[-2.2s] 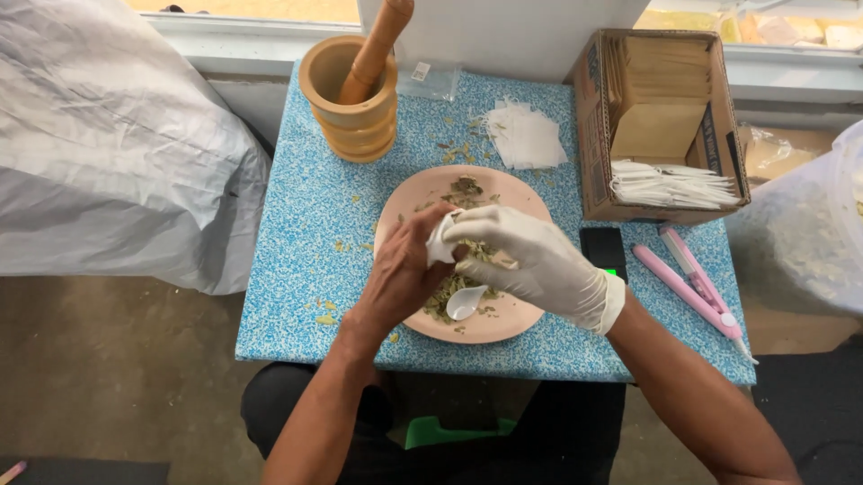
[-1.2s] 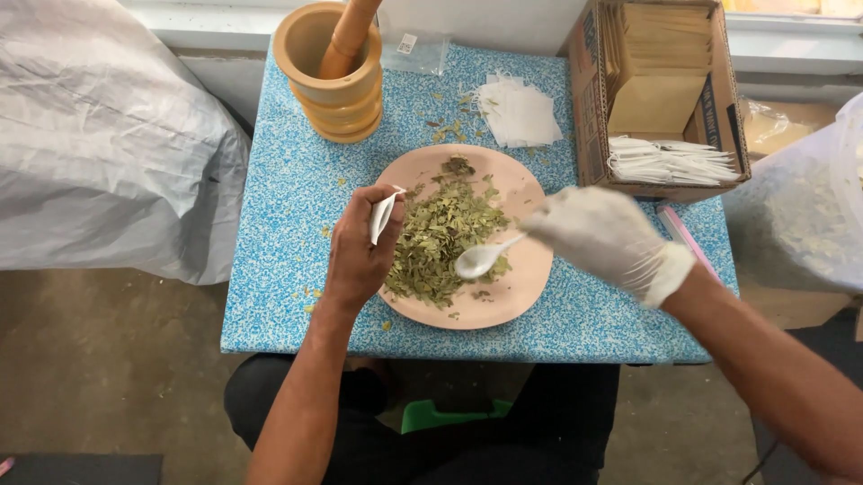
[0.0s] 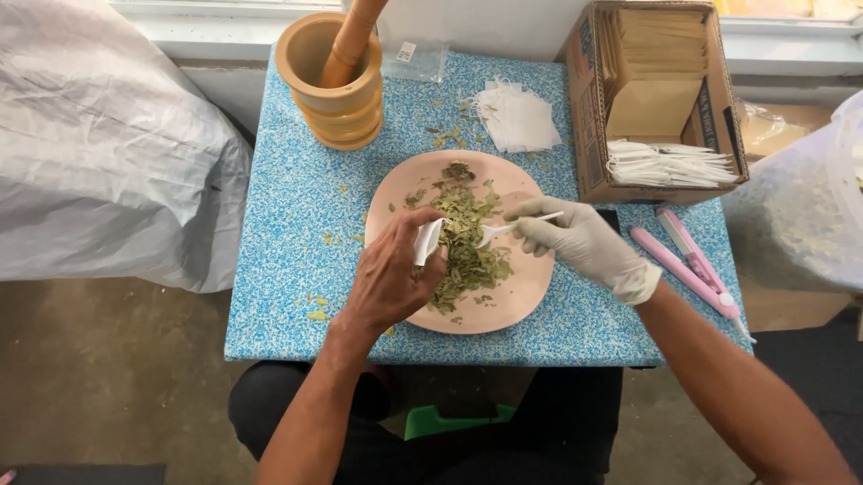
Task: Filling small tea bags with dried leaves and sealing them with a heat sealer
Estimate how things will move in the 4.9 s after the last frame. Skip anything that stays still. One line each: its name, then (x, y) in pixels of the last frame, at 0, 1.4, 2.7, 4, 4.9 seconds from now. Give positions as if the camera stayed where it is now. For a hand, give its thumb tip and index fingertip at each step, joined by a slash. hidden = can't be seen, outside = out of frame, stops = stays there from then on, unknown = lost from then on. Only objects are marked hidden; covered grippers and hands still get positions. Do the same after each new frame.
small white tea bag: (427, 241) (469, 246) (400, 227) (407, 236) (392, 231)
white plastic spoon: (512, 226) (548, 225) (567, 231) (528, 206) (516, 263)
left hand: (440, 255)/(443, 217) (482, 282)/(487, 202) (427, 238)/(403, 210) (429, 254)/(411, 202) (414, 247)/(395, 198)
right hand: (518, 226)/(511, 215) (559, 199)/(533, 214) (585, 195)/(574, 218) (551, 186)/(532, 193) (534, 237)/(520, 253)

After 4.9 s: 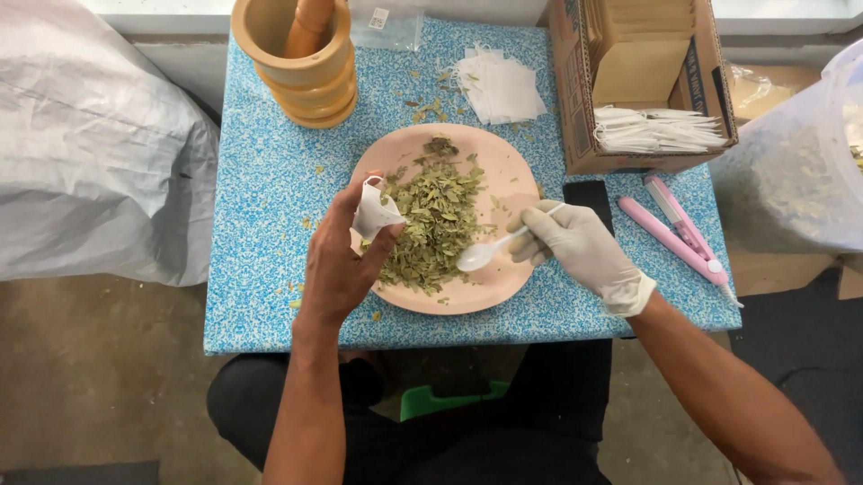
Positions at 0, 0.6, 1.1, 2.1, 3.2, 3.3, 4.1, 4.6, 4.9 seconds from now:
small white tea bag: (374, 212) (423, 208) (442, 208) (408, 168) (422, 200) (426, 203) (403, 182) (408, 183) (410, 186)
white plastic spoon: (504, 240) (524, 208) (527, 175) (545, 200) (534, 177) (520, 173) (532, 163) (503, 213) (509, 211)
left hand: (397, 227)/(375, 175) (436, 228)/(426, 174) (457, 234)/(443, 176) (427, 182)/(415, 140) (439, 223)/(434, 168) (444, 224)/(439, 168) (425, 197)/(410, 156) (433, 201)/(416, 160) (434, 210)/(418, 165)
right hand: (522, 212)/(508, 230) (556, 186)/(531, 198) (560, 143)/(534, 159) (573, 173)/(554, 193) (582, 144)/(549, 161) (560, 141)/(528, 158) (551, 152)/(535, 157) (516, 199)/(502, 208) (534, 188)/(514, 204)

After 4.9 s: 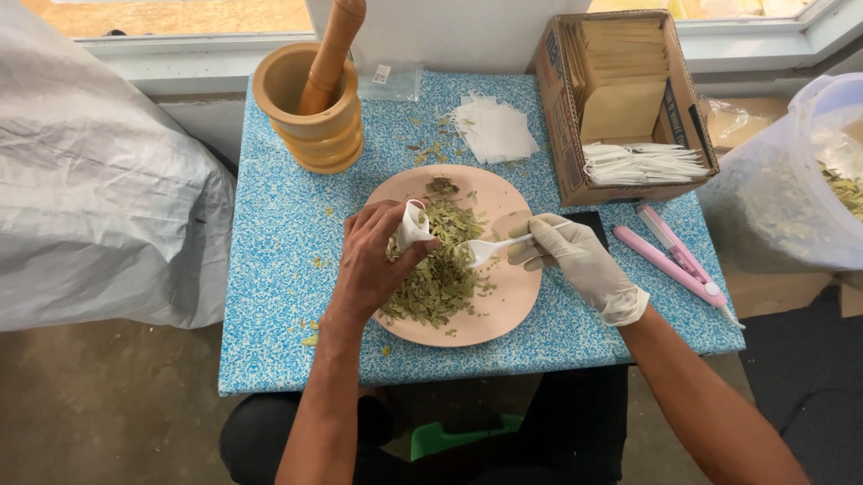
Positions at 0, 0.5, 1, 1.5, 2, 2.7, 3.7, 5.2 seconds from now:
small white tea bag: (413, 224) (430, 239) (436, 237) (416, 218) (428, 228) (434, 236) (434, 237) (461, 231)
white plastic spoon: (507, 242) (529, 211) (491, 217) (507, 229) (482, 265) stops
left hand: (437, 244)/(420, 204) (449, 259)/(433, 218) (451, 257)/(436, 209) (437, 241)/(415, 202) (449, 251)/(429, 210) (451, 255)/(435, 210) (456, 255)/(434, 213) (444, 241)/(449, 237)
right hand: (529, 220)/(511, 235) (566, 184)/(537, 198) (505, 197)/(485, 206) (526, 257)/(510, 240) (478, 336)/(472, 262) (451, 231)/(442, 207) (459, 226)/(440, 211) (484, 228)/(480, 210)

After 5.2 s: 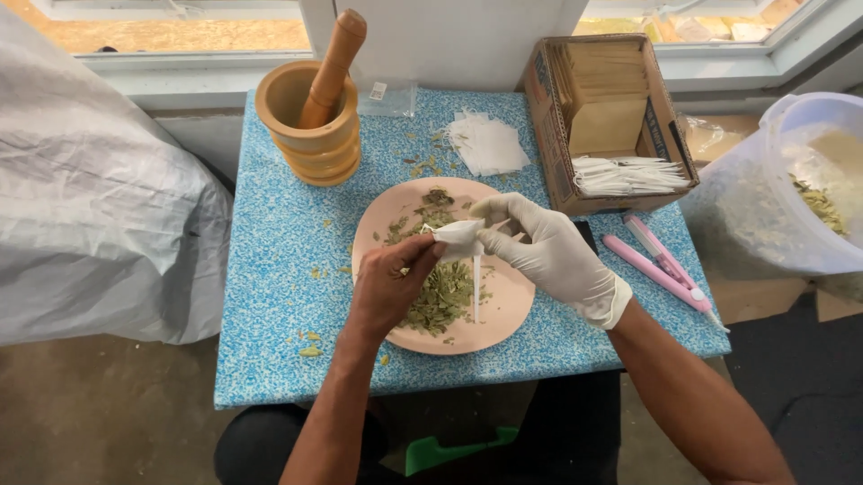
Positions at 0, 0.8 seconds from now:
small white tea bag: (458, 238) (567, 232)
left hand: (442, 248)/(446, 244) (380, 224)/(384, 200)
right hand: (481, 235)/(477, 217) (571, 244)/(578, 224)

